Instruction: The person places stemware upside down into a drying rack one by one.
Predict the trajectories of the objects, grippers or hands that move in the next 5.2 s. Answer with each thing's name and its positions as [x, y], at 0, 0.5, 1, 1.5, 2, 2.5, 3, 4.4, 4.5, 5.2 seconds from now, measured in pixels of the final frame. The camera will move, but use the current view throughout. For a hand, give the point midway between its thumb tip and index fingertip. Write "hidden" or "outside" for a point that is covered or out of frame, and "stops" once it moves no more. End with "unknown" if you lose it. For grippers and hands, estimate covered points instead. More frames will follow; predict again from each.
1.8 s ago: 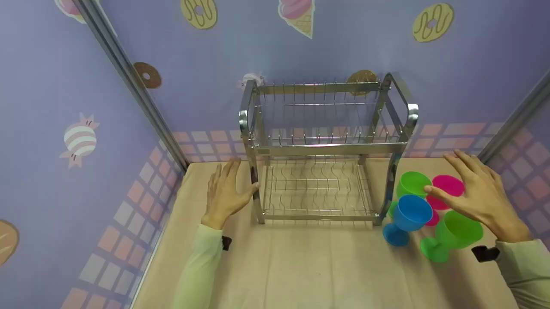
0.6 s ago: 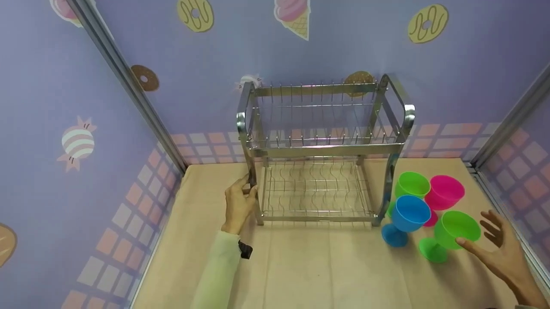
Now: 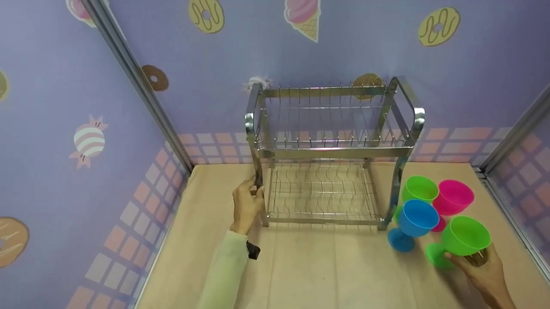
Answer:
green plastic wine glass: [462, 239] [462, 240] [465, 239] [480, 227] [477, 214] [447, 201] [408, 197] [361, 197] stops
left hand: [259, 178] [258, 179] [260, 180] [260, 180] [260, 180] [257, 177] [274, 177] [332, 189] stops
right hand: [455, 237] [449, 237] [454, 238] [467, 229] [467, 214] [446, 202] [410, 198] [360, 196] stops

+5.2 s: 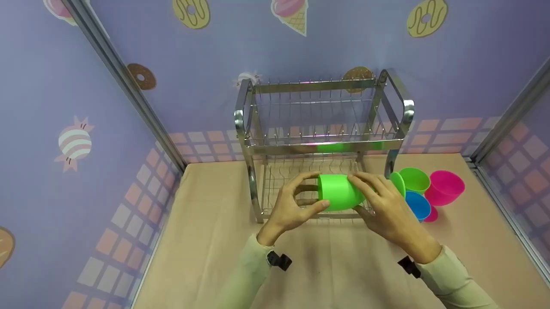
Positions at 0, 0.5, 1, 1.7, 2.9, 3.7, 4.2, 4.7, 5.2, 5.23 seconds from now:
green plastic wine glass: [348, 191] [343, 181] [345, 186] [349, 188] [369, 119] [365, 82] [367, 85] [372, 87] stops
left hand: [322, 184] [312, 181] [314, 188] [319, 191] [252, 176] [252, 180] stops
right hand: [348, 191] [349, 201] [354, 186] [351, 179] [362, 112] [357, 72] [358, 77] [364, 78] stops

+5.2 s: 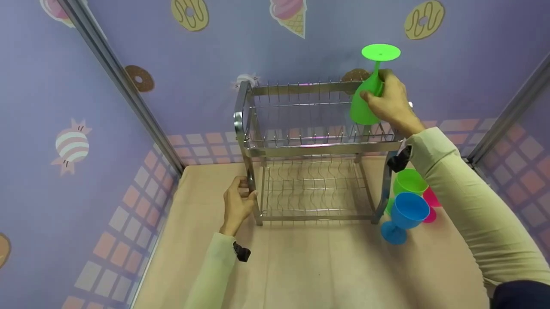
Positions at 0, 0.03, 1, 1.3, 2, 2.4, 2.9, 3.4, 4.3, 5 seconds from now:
blue plastic wine glass: [407, 215] [407, 215] [407, 215] [407, 215] [407, 215] [407, 215] [407, 215] [406, 215] [408, 213] [399, 202]
right hand: [365, 80] [365, 80] [396, 82] [416, 102] [423, 162] [423, 191] [418, 208] [407, 211] [405, 209] [399, 204]

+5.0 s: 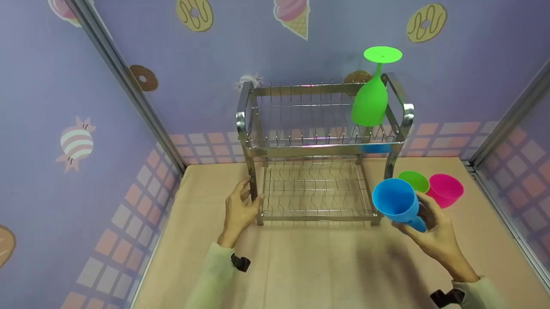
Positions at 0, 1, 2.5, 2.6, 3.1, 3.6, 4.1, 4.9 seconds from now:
blue plastic wine glass: [400, 203] [364, 193] [351, 194] [351, 193] [354, 192] [354, 184] [349, 136] [337, 83]
left hand: [254, 183] [309, 189] [323, 193] [323, 194] [328, 197] [319, 189] [263, 175] [249, 177]
right hand: [399, 205] [362, 193] [358, 207] [358, 206] [360, 189] [357, 177] [348, 134] [332, 78]

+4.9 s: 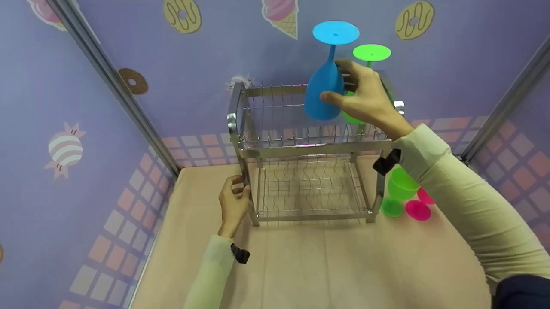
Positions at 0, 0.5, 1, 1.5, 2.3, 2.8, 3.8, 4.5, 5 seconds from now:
blue plastic wine glass: [327, 82] [324, 88] [326, 93] stops
pink plastic wine glass: [424, 202] [424, 202] [424, 202] [424, 202] [424, 202] [424, 202] [424, 202] [429, 192] [436, 192]
right hand: [322, 77] [321, 82] [323, 86] [325, 87] [379, 92] [438, 125] [443, 192] [427, 192] [433, 190]

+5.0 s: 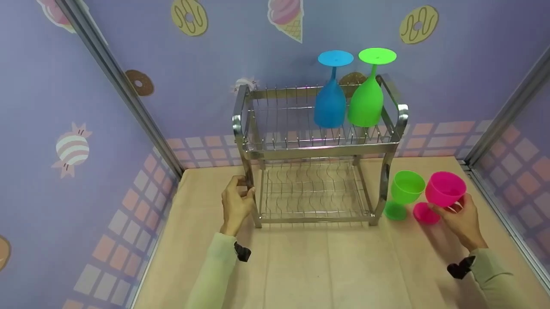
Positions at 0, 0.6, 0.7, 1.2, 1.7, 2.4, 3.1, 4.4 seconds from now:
pink plastic wine glass: [442, 194] [461, 190] [463, 188] hidden [407, 190] [370, 203] [362, 204] [358, 196]
left hand: [249, 181] [248, 181] [248, 181] [249, 182] [275, 182] [321, 196] [332, 198] [327, 201]
right hand: [436, 194] [449, 191] [450, 191] [434, 188] [401, 190] [362, 201] [353, 204] [363, 195]

